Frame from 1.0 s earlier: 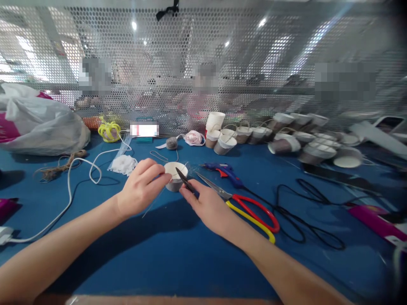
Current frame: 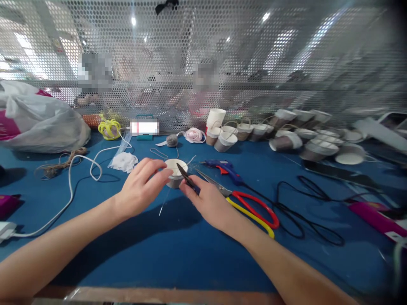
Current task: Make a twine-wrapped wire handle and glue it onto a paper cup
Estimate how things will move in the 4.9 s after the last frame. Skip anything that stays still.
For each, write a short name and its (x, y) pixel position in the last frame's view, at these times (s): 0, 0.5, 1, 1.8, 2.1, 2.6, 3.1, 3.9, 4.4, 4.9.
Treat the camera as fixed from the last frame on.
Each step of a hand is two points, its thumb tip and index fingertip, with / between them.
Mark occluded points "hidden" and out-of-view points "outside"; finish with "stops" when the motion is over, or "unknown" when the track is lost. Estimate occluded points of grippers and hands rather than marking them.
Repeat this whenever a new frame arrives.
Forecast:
thin silver wire: (175, 179) (173, 176) (175, 175) (175, 174) (173, 173) (176, 172) (182, 165) (172, 172) stops
left hand: (168, 179)/(172, 176) (174, 171)/(172, 182) (173, 179)/(174, 178) (175, 177)/(172, 178) (170, 168)/(168, 173) (175, 176)/(171, 178) (155, 158)/(152, 146) (174, 169)/(169, 175) (166, 176)/(168, 169) (175, 171)/(171, 180)
right hand: (181, 184)/(181, 189) (180, 185)/(180, 184) (180, 186)/(178, 187) (179, 185)/(178, 187) (185, 182)/(185, 181) (182, 184)/(181, 185) (187, 178)/(187, 181) (176, 187)/(177, 180) (180, 184)/(180, 187) (179, 185)/(179, 182)

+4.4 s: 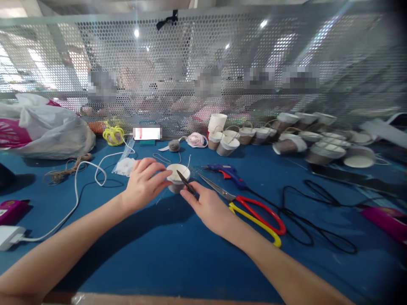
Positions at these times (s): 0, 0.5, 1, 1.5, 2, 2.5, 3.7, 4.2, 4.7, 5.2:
blue-handled pliers: (190, 188) (190, 188) (188, 191) (186, 192) (191, 189) (189, 191) (194, 230) stops
thin silver wire: (177, 175) (176, 176) (177, 173) (177, 173) (180, 170) (176, 169) (183, 184) (186, 183) (185, 186) (182, 186)
left hand: (168, 181)/(170, 174) (177, 176)/(173, 185) (175, 176)/(172, 185) (175, 177)/(172, 184) (173, 181)/(172, 173) (172, 176)/(171, 179) (173, 188)/(170, 192) (171, 186)/(169, 191) (174, 189)/(173, 193) (173, 188)/(173, 193)
right hand: (182, 189)/(183, 192) (182, 191)/(181, 187) (179, 194)/(179, 192) (177, 194)/(177, 196) (182, 190)/(183, 194) (178, 193)/(179, 189) (187, 177)/(189, 189) (194, 175)/(194, 184) (193, 173)/(190, 187) (189, 177)/(185, 189)

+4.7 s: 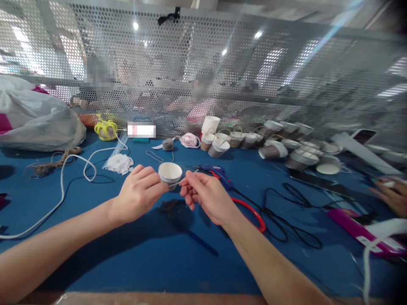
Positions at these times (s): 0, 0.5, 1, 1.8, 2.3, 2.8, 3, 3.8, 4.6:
blue-handled pliers: (183, 226) (183, 226) (183, 226) (183, 226) (183, 226) (182, 215) (182, 195) (197, 174) (175, 190)
thin silver wire: (177, 183) (174, 183) (177, 181) (179, 180) (176, 183) (162, 164) (157, 157) (182, 181) (167, 165)
left hand: (167, 185)/(165, 190) (166, 185)/(165, 190) (166, 186)/(166, 188) (168, 186)/(165, 193) (164, 184)/(163, 188) (154, 169)/(153, 171) (151, 162)/(150, 165) (175, 189)/(166, 195) (158, 171)/(157, 172)
right hand: (185, 171)/(182, 184) (182, 174)/(177, 187) (185, 173)/(178, 185) (188, 173)/(188, 177) (171, 188)/(172, 192) (180, 223)/(184, 218) (177, 203)/(181, 198) (206, 166)/(176, 167) (169, 197)/(164, 191)

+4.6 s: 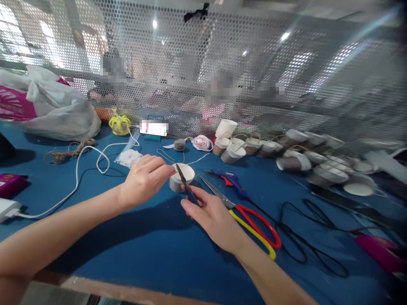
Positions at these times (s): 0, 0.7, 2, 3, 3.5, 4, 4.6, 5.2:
blue-handled pliers: (190, 193) (190, 194) (194, 191) (191, 194) (197, 188) (192, 192) (192, 191) (195, 186)
left hand: (173, 172)/(172, 172) (170, 174)/(173, 172) (174, 165)/(176, 179) (180, 172)/(174, 179) (175, 165)/(176, 190) (177, 172)/(172, 175) (175, 173)/(171, 173) (170, 170)/(173, 165)
right hand: (182, 199)/(176, 192) (181, 199)/(178, 196) (188, 197)/(183, 187) (186, 198)/(177, 191) (192, 195)/(187, 183) (186, 198)/(179, 189) (188, 197)/(180, 190) (189, 194)/(183, 188)

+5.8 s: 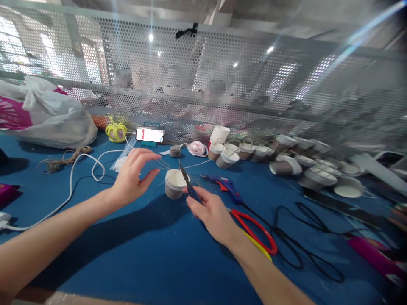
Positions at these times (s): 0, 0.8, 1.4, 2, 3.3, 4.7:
blue-handled pliers: (191, 190) (190, 192) (193, 190) (186, 198) (186, 198) (183, 200)
left hand: (161, 170)/(162, 159) (160, 178)/(168, 175) (160, 177)/(168, 173) (168, 175)/(165, 179) (164, 185)/(169, 180) (167, 180)/(164, 185)
right hand: (187, 197)/(180, 194) (186, 198)/(182, 199) (188, 196)/(183, 196) (178, 203)/(177, 196) (180, 202)/(180, 207) (176, 205)/(174, 203)

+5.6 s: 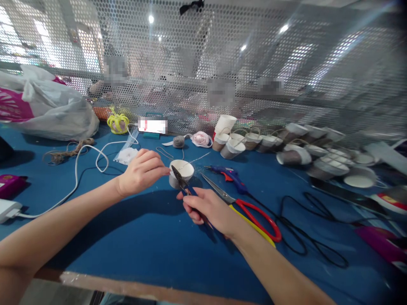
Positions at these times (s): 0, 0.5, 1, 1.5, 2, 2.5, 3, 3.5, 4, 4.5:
blue-handled pliers: (188, 192) (191, 184) (189, 188) (189, 188) (191, 186) (190, 186) (190, 186) (191, 188) (193, 183) (192, 185)
left hand: (167, 173)/(169, 174) (166, 175)/(174, 164) (173, 169)/(166, 178) (170, 172)/(164, 174) (165, 171)/(169, 166) (173, 171)/(169, 172) (171, 168)/(163, 179) (169, 174)/(168, 173) (170, 173)/(171, 165) (174, 170)/(164, 178)
right hand: (183, 197)/(181, 199) (188, 193)/(185, 194) (184, 195)/(183, 196) (185, 195)/(182, 197) (188, 194)/(185, 195) stops

